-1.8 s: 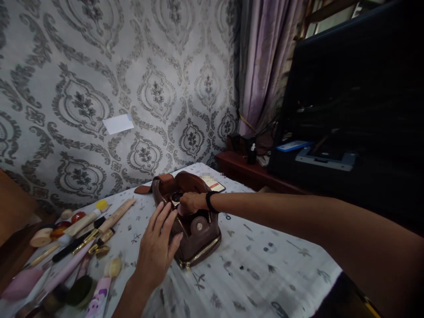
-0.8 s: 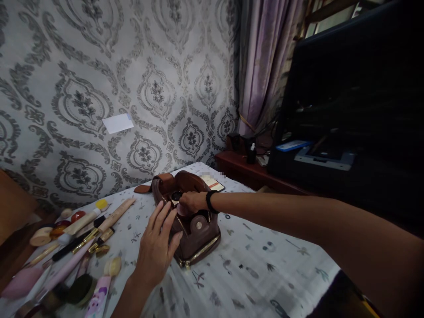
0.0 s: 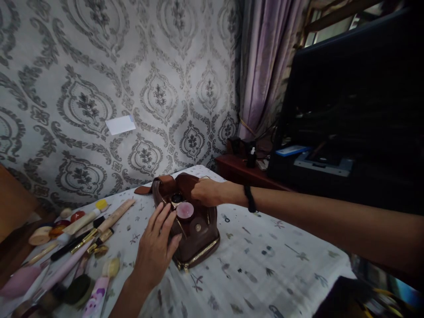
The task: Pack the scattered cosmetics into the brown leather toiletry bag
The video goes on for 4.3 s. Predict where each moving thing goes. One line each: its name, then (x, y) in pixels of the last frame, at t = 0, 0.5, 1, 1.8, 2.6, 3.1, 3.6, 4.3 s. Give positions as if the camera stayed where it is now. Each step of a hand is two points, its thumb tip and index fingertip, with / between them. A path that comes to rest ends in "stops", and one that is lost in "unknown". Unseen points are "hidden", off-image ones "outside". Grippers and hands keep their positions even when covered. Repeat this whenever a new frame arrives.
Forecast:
left hand: (175, 229)/(177, 211) (175, 230)/(177, 212) (174, 232)/(176, 211) (175, 232)/(176, 212) (175, 231)/(176, 208) (151, 257)/(149, 236) (102, 264)/(109, 255) (11, 305)/(20, 286)
right hand: (198, 201)/(198, 201) (195, 204)/(192, 205) (180, 218)/(179, 211) (182, 218)/(183, 211) (179, 189)/(175, 192) (168, 218)/(161, 209) (111, 286)/(111, 286) (108, 274)/(108, 284)

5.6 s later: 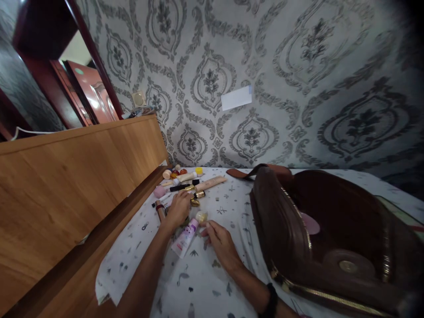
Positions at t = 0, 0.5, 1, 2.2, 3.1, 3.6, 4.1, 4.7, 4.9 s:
pink cream jar: (160, 191) (160, 191) (160, 191) (161, 192) (157, 190) (154, 190) (156, 191) (194, 207) (201, 213)
left hand: (187, 203)/(195, 199) (187, 199)/(193, 197) (187, 189)/(185, 186) (163, 185)/(161, 182) (157, 187)/(156, 185) (159, 192)/(155, 187) (163, 195)/(156, 186) (199, 216)/(193, 192) (207, 226)/(202, 201)
right hand: (205, 222)/(199, 228) (205, 222)/(198, 229) (205, 222)/(201, 232) (204, 222)/(200, 231) (204, 224)/(202, 234) (203, 223)/(199, 230) (203, 222)/(200, 232) (206, 218)/(201, 225) (211, 215)/(203, 224)

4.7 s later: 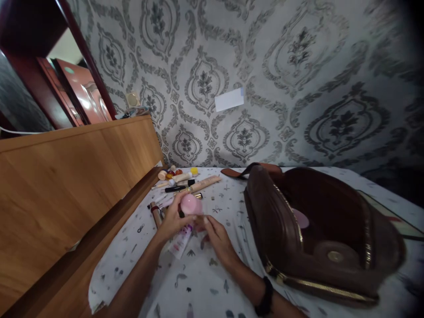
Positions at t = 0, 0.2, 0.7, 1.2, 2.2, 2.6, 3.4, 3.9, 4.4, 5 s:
pink cream jar: (191, 206) (198, 212) (198, 214) (201, 214) (205, 217) (206, 223) (210, 218) (211, 217) (210, 221) (209, 221)
left hand: (196, 215)/(189, 191) (204, 225)/(199, 200) (199, 220)/(199, 203) (201, 221)/(197, 201) (197, 221)/(201, 207) (200, 225)/(201, 209) (200, 222)/(204, 215) (196, 227)/(202, 214) (184, 222)/(194, 212) (164, 188)/(168, 186)
right hand: (203, 216)/(197, 224) (208, 214)/(200, 223) (205, 215)/(196, 215) (204, 216)/(202, 209) (200, 225)/(206, 209) (198, 228)/(207, 217) (206, 217)/(213, 208) (205, 218)/(212, 210) stops

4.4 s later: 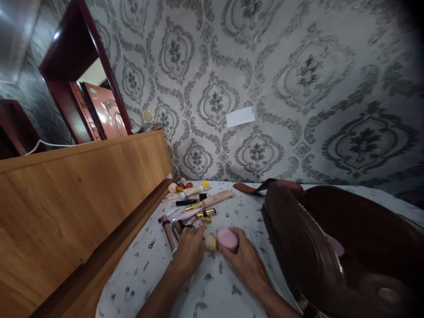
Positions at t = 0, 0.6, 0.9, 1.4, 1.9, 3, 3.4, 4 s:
amber jar with gold lid: (180, 189) (180, 189) (180, 189) hidden hidden (215, 246) (215, 263) (215, 254)
left hand: (198, 241)/(208, 230) (176, 202)/(179, 199) unknown
right hand: (222, 241)/(227, 232) (221, 241)/(227, 231) (227, 239)/(228, 231) (229, 238)/(228, 233) (227, 237)/(227, 232) (222, 251)/(224, 229) stops

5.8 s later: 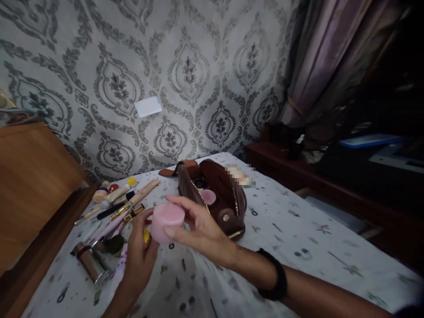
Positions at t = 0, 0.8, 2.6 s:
pink cream jar: (167, 223) (207, 183) (209, 198)
left hand: (158, 229)/(155, 212) (216, 224)/(223, 213) (220, 237)/(233, 229)
right hand: (162, 233)/(163, 197) (203, 182)/(204, 180) (217, 213)/(215, 212)

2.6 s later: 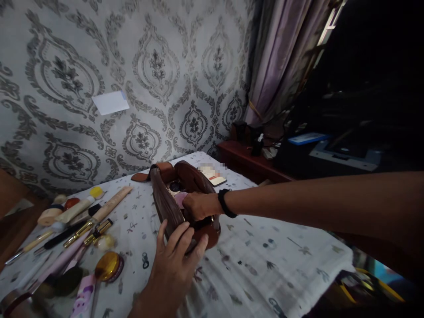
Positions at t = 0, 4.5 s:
pink cream jar: (184, 203) (193, 210)
left hand: (195, 248)/(207, 236) (75, 191)/(72, 188)

